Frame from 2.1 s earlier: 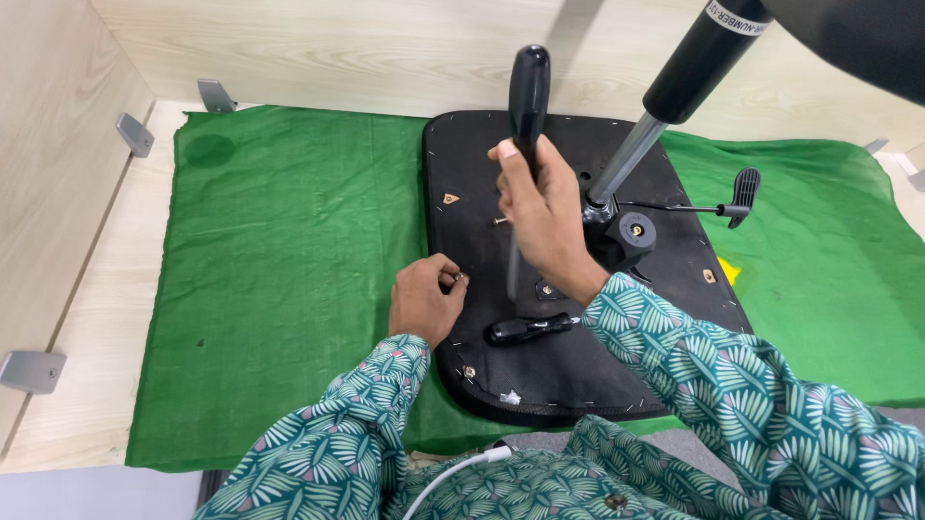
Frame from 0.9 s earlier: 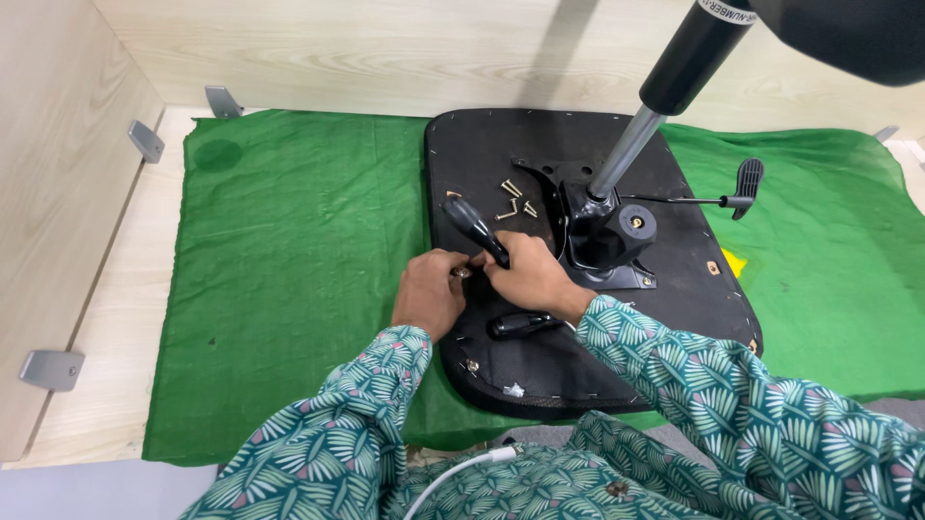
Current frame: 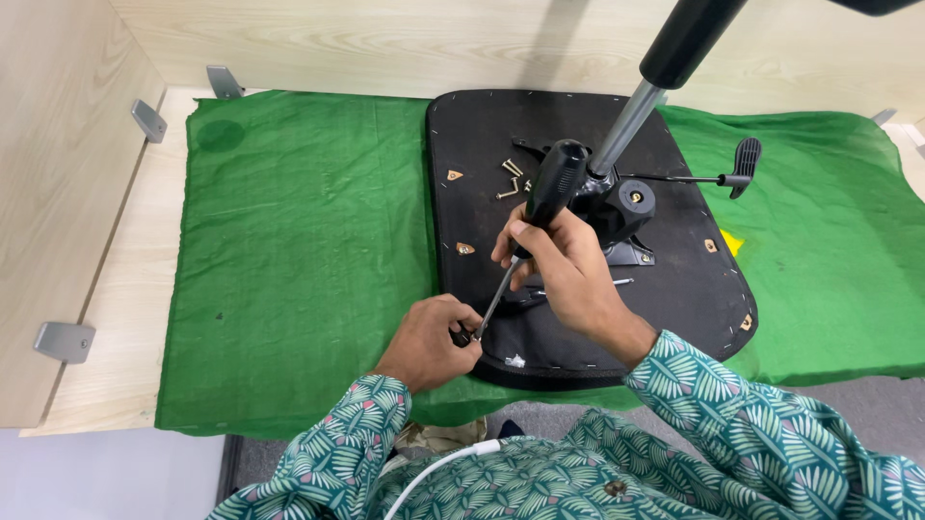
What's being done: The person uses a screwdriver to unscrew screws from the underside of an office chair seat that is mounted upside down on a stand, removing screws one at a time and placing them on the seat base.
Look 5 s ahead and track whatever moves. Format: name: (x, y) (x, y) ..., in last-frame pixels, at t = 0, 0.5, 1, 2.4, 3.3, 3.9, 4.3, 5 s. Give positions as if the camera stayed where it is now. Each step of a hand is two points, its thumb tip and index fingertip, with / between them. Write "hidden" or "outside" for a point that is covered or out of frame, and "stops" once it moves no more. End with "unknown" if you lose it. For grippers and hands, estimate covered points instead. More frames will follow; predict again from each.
black-handled screwdriver: (535, 220) (540, 240) (530, 278) (515, 246) (492, 313) (508, 266) (524, 227) (521, 248)
right hand: (518, 225)/(508, 229) (519, 262)/(509, 253) (482, 303)/(495, 292) (479, 262)/(509, 271) (493, 342)/(498, 332) (498, 281)/(497, 287) (507, 245)/(501, 242) (494, 272)/(494, 259)

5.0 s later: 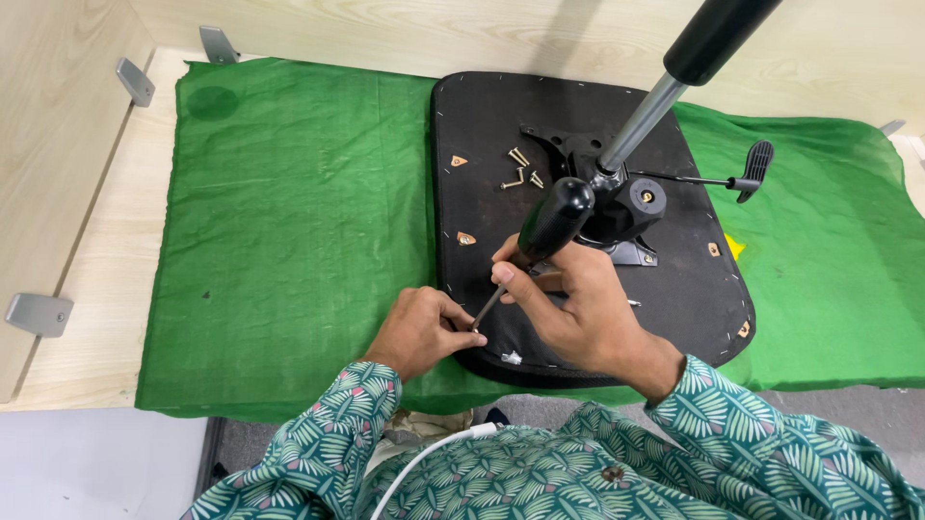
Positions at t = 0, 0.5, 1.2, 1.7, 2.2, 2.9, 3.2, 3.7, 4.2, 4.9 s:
black-handled screwdriver: (529, 250) (509, 254) (530, 228) (529, 232) (543, 212) (497, 300) (556, 275) (566, 241) (518, 254) (518, 254)
black-handled screwdriver: (634, 303) (634, 303) (634, 303) (634, 303) (634, 303) (634, 303) (634, 303) (547, 270) (551, 263) (561, 203)
left hand: (481, 342)/(472, 329) (485, 341)/(467, 328) (482, 339)/(471, 329) (482, 340)/(471, 328) (480, 335)/(473, 326) (476, 336)/(474, 321) (497, 324)/(482, 303) (519, 284)/(508, 258) (520, 265)/(507, 255) (471, 301)/(471, 302)
right hand: (499, 274)/(499, 259) (488, 286)/(487, 264) (485, 270)/(504, 263) (500, 274)/(514, 253) (515, 218)/(520, 219) (487, 317)/(494, 314) (532, 286)/(540, 284) (553, 261)/(547, 238) (540, 292)/(535, 259) (534, 215)/(549, 202)

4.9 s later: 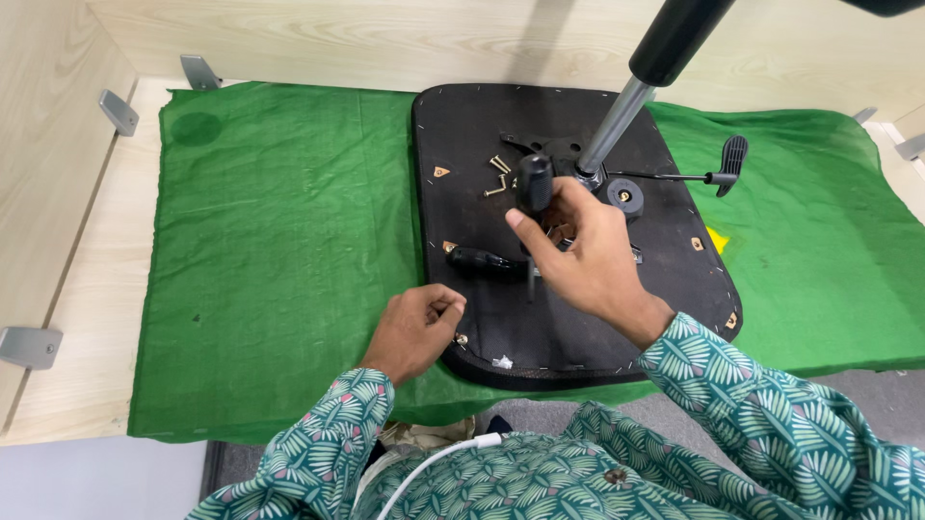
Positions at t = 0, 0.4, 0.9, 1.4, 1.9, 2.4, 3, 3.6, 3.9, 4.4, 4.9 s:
black-handled screwdriver: (533, 207) (522, 259) (501, 287) (485, 301) (484, 298) (488, 306) (491, 286) (509, 265) (508, 292) (491, 317) (487, 283)
left hand: (460, 307)/(460, 308) (466, 352)/(464, 329) (472, 345)/(469, 333) (475, 346)/(465, 335) (474, 348)/(462, 336) (473, 347)/(459, 335) (473, 347)/(462, 341) (471, 347)/(464, 336) (466, 348)/(462, 337) (468, 346)/(463, 334) (464, 354)/(460, 321)
right hand: (514, 219)/(529, 205) (524, 244)/(526, 217) (496, 286)/(505, 254) (466, 329)/(485, 304) (469, 329)/(463, 292) (458, 332)/(470, 301) (478, 321)/(470, 294) (493, 285)/(495, 274) (480, 311)/(508, 313) (477, 337)/(487, 335) (479, 289)/(475, 302)

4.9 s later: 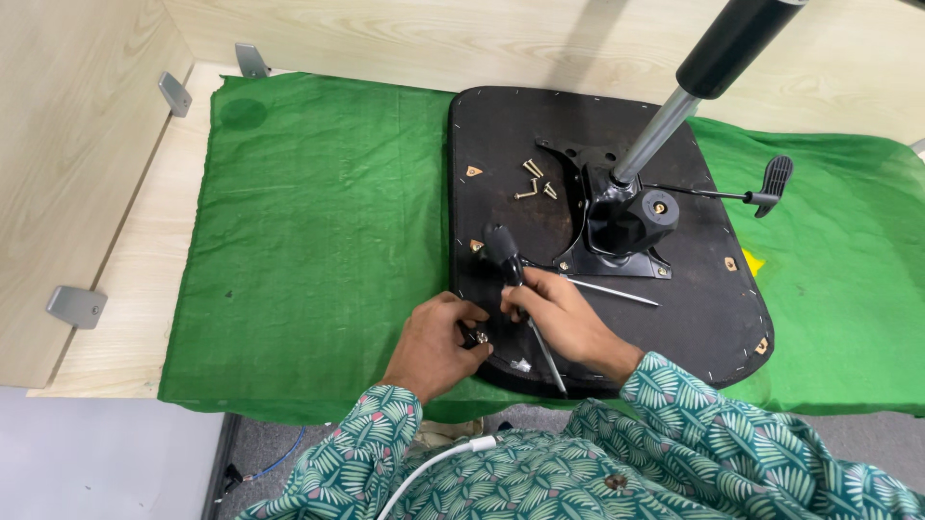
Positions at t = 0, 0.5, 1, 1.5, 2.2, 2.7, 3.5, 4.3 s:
black-handled screwdriver: (515, 280) (550, 262) (524, 282) (516, 310) (530, 286) (513, 284) (515, 292) (544, 299)
left hand: (483, 352)/(482, 319) (485, 348)/(482, 333) (490, 344)/(483, 335) (489, 343)/(485, 337) (489, 345)/(486, 336) (491, 343)/(484, 337) (485, 342)/(478, 337) (498, 339)/(480, 340)
right hand: (504, 289)/(498, 301) (528, 277)/(527, 264) (502, 313)/(505, 286) (493, 340)/(506, 319) (511, 326)/(505, 300) (491, 325)/(497, 292) (477, 331)/(496, 305) (533, 319)/(531, 295)

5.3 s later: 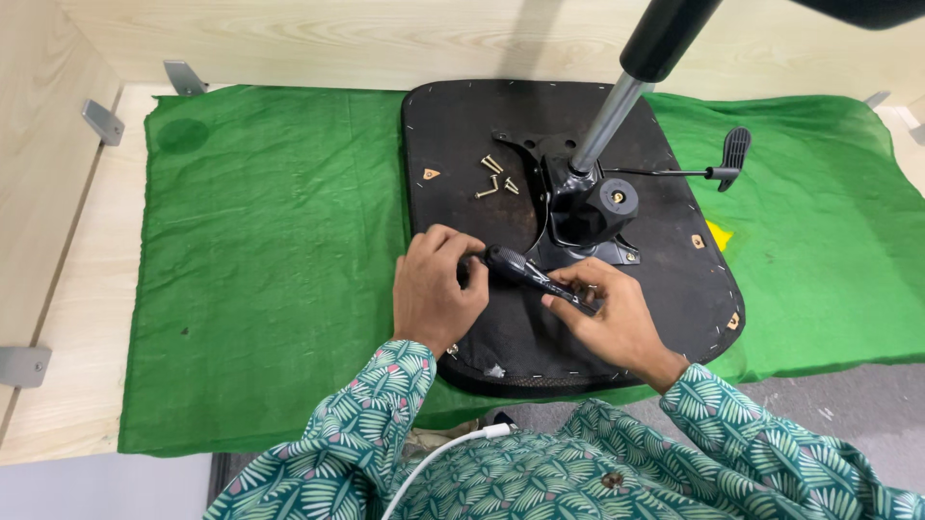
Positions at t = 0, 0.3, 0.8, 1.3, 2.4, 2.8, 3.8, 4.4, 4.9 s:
black-handled screwdriver: (477, 260) (477, 260) (538, 263) (534, 221) (661, 180) (659, 173) (621, 166) (692, 171) (775, 193)
black-handled screwdriver: (556, 290) (560, 320) (546, 321) stops
left hand: (476, 262)/(478, 253) (468, 282)/(490, 248) (490, 280)/(494, 250) (492, 204)/(464, 188) (530, 273)/(531, 258) (535, 272)/(534, 265) (537, 267)/(532, 263) (559, 281)/(540, 268) (619, 282)/(602, 274)
right hand: (549, 303)/(553, 279) (545, 331)/(545, 307) (538, 290)/(539, 248) (540, 243)/(540, 230) (625, 195)/(622, 188) (620, 190)/(621, 181) (575, 200)/(577, 176) (643, 193)/(646, 164) (708, 204)/(706, 175)

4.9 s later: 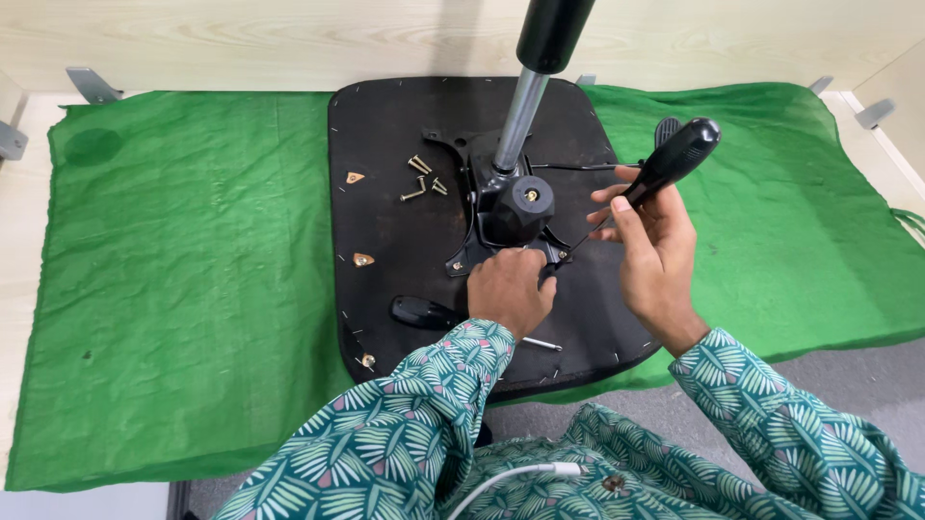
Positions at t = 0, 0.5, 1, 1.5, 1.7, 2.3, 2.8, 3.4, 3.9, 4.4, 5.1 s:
black-handled screwdriver: (640, 189) (665, 186) (638, 185) (633, 184) (646, 182) (588, 206) (460, 199) (404, 189) (402, 187) (386, 173) (388, 170)
left hand: (552, 283)/(537, 276) (570, 270)/(559, 262) (569, 266)/(557, 265) (567, 267)/(559, 265) (570, 272)/(561, 264) (512, 273)/(509, 267) (399, 271)/(395, 255) (362, 268)/(354, 253) (368, 268)/(364, 267) (371, 267)/(367, 263) (370, 272)/(366, 270)
right hand: (620, 202)/(620, 172) (644, 200)/(646, 168) (616, 198)/(614, 184) (610, 195)/(610, 181) (626, 195)/(627, 171) (564, 222)/(558, 189) (435, 212)/(434, 185) (384, 207)/(381, 176) (387, 206)/(377, 168) (365, 195)/(364, 177) (362, 186)/(372, 162)

